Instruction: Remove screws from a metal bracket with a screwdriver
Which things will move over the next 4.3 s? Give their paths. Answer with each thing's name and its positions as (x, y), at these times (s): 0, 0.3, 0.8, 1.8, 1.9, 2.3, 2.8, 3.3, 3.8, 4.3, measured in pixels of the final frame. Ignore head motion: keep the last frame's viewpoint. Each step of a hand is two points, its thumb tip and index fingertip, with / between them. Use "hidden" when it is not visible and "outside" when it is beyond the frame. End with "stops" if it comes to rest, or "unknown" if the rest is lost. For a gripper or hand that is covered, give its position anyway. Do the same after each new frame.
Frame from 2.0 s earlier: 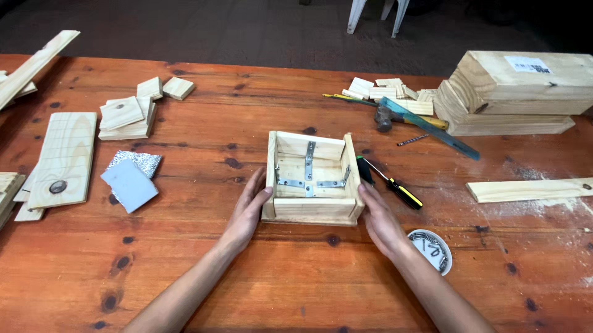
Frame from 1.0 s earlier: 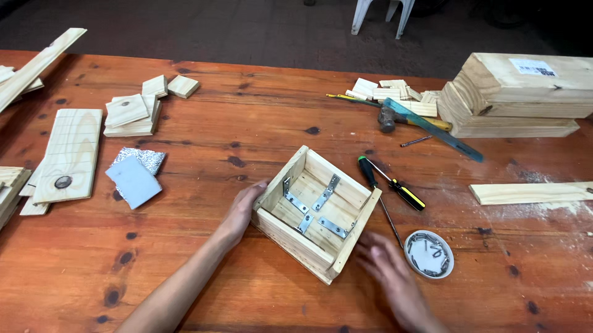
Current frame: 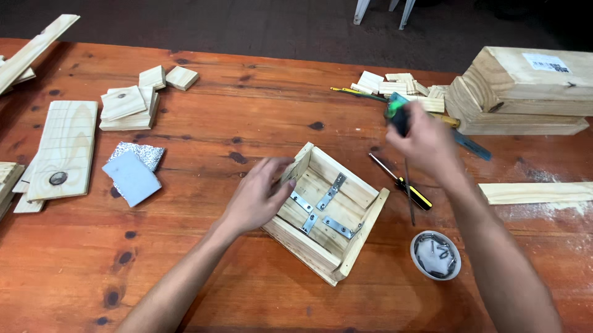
green and black screwdriver: (402, 134) (379, 127) (329, 149) (330, 155) (329, 156) (324, 152) (322, 155) (319, 157) (327, 157) (324, 159)
left hand: (292, 188)/(294, 166) (338, 177)/(340, 159) (327, 172)/(320, 172) (328, 177)/(326, 167) (326, 178)/(327, 170) (326, 174)/(318, 161) (327, 173)/(310, 169) (324, 172)/(314, 175) (332, 178)/(317, 163) (326, 178)/(303, 165)
right hand: (383, 134)/(401, 120) (371, 121)/(393, 101) (323, 151)/(342, 130) (313, 151)/(328, 125) (311, 147)/(332, 129) (313, 147)/(325, 124) (311, 155)/(334, 126) (322, 149)/(317, 130) (320, 151)/(337, 118) (309, 158)/(335, 139)

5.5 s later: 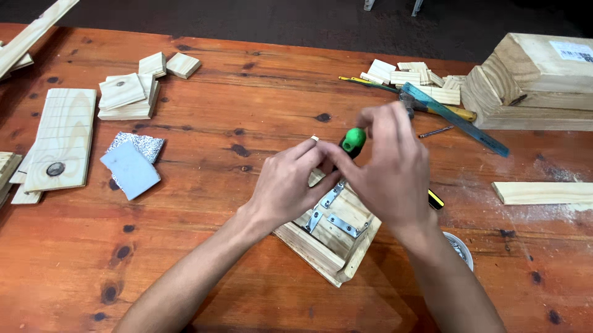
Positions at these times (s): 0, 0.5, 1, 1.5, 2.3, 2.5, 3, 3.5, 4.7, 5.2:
green and black screwdriver: (346, 156) (342, 149) (337, 155) (341, 154) (394, 147) (390, 146) (423, 192) (423, 234) (494, 237) (394, 166)
small metal screw: (313, 207) (313, 207) (313, 207) (313, 207) (332, 198) (337, 196) (349, 191) (390, 217) hidden hidden
left hand: (336, 173)/(323, 167) (331, 165)/(334, 158) (335, 167)/(333, 167) (336, 170)/(329, 176) (303, 197)/(310, 204) (306, 195)/(311, 202) (344, 186)/(347, 189) (383, 217)/(387, 213) (367, 191)/(364, 197) (372, 188)/(376, 164)
right hand: (324, 141)/(361, 128) (336, 145)/(337, 117) (356, 150)/(331, 125) (353, 152)/(341, 119) (384, 126)/(398, 103) (378, 129)/(392, 106) (398, 170)/(398, 154) (392, 226)/(391, 214) (455, 232)/(453, 225) (390, 142)/(393, 140)

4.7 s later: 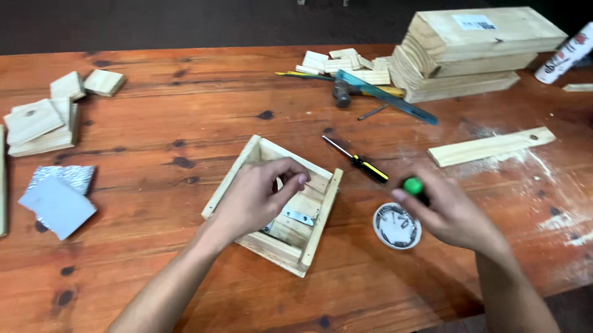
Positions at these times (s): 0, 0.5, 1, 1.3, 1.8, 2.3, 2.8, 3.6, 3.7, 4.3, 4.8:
green and black screwdriver: (422, 196) (313, 148) (288, 145) (287, 145) (285, 141) (282, 140) (279, 143) (290, 147) (293, 151) (278, 150) (319, 140)
left hand: (304, 178)/(304, 184) (303, 174)/(306, 150) (292, 162)/(285, 165) (289, 158)/(285, 158) (287, 160)/(284, 156) (282, 155)/(284, 142) (290, 160)/(277, 147) (289, 161)/(283, 163) (295, 164)/(275, 161) (279, 166)/(274, 166) (280, 193)/(276, 192)
right hand: (390, 199)/(389, 193) (303, 127)/(308, 124) (271, 129)/(283, 120) (269, 130)/(283, 120) (264, 134)/(296, 105) (277, 132)/(270, 108) (267, 138)/(281, 113) (304, 145)/(291, 126) (267, 140)/(290, 131) (265, 153)/(264, 113) (300, 130)/(313, 103)

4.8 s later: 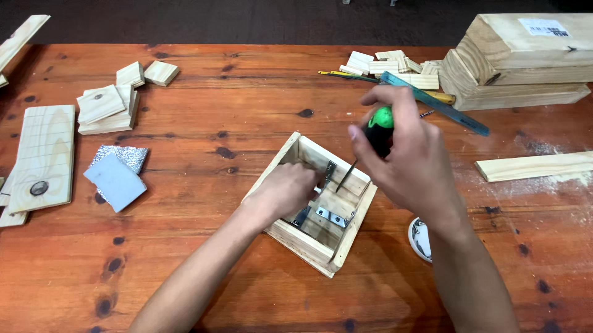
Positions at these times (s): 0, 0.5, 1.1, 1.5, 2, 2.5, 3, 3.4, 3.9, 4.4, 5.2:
wooden box with metal brackets: (310, 204) (310, 204) (310, 204) (310, 204) (310, 204) (310, 204) (312, 202) (323, 212) (320, 230) (315, 230) (315, 230)
green and black screwdriver: (371, 142) (363, 144) (366, 168) (406, 210) (445, 244) (463, 220) (439, 163) (357, 149) (339, 153) (333, 156) (324, 154)
small metal screw: (316, 191) (328, 194) (345, 200) (359, 204) (412, 228) hidden hidden hidden hidden hidden hidden
left hand: (317, 192)/(312, 190) (317, 189)/(307, 191) (320, 177)/(328, 141) (364, 214)/(377, 175) (408, 238)/(416, 207) (315, 175)/(318, 155) (284, 172)/(285, 162) (305, 176)/(318, 155) (313, 189)/(326, 167) (325, 175)/(332, 167) (319, 169)/(320, 163)
right hand: (352, 130)/(368, 104) (342, 140)/(356, 111) (332, 162)/(330, 151) (373, 211)/(365, 198) (415, 235)/(414, 226) (435, 221)/(437, 204) (429, 133)/(439, 130) (354, 129)/(367, 118) (331, 139)/(342, 126) (323, 141)/(333, 127) (311, 145)/(308, 129)

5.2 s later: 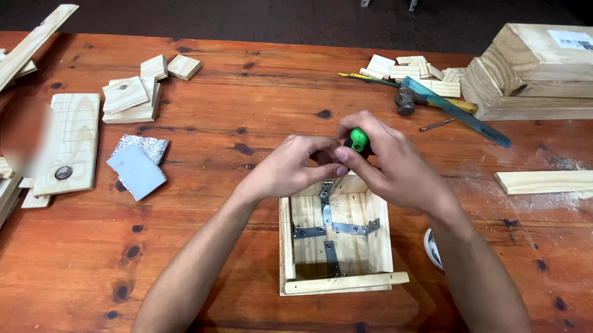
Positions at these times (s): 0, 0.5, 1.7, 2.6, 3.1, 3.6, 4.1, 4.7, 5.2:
left hand: (344, 170)/(345, 164) (345, 174)/(333, 163) (345, 166)/(329, 150) (342, 169)/(333, 155) (346, 173)/(334, 155) (345, 164)/(335, 151) (352, 170)/(338, 148) (343, 174)/(340, 145) (345, 166)/(348, 145)
right hand: (340, 145)/(338, 130) (329, 151)/(348, 133) (333, 146)/(354, 114) (330, 153)/(344, 122) (331, 146)/(348, 125) (338, 143)/(348, 122) (338, 150)/(342, 126) (346, 168)/(339, 137) (348, 162)/(346, 133)

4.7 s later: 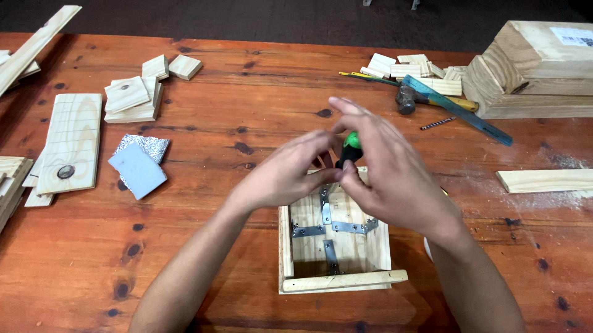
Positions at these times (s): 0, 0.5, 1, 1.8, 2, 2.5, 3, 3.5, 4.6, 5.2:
green and black screwdriver: (347, 155) (355, 158) (354, 152) (392, 161) (383, 166) (400, 170) (424, 210) (460, 251) (428, 189) (387, 183)
small metal screw: (324, 193) (324, 193) (324, 193) (330, 188) hidden hidden hidden (426, 237) hidden hidden
left hand: (341, 174)/(338, 145) (343, 165)/(346, 144) (344, 175)/(332, 163) (333, 195)/(333, 190) (316, 200)/(321, 204) (339, 186)/(332, 186) (376, 203)/(370, 202) (421, 251)/(410, 239) (404, 214)/(389, 202) (383, 203)/(377, 200)
right hand: (343, 168)/(335, 136) (345, 161)/(342, 132) (337, 147)/(350, 117) (380, 151)/(390, 123) (369, 160)/(372, 135) (372, 164)/(375, 141) (390, 209)/(389, 186) (435, 248)/(429, 235) (410, 179)/(418, 169) (364, 178)/(385, 159)

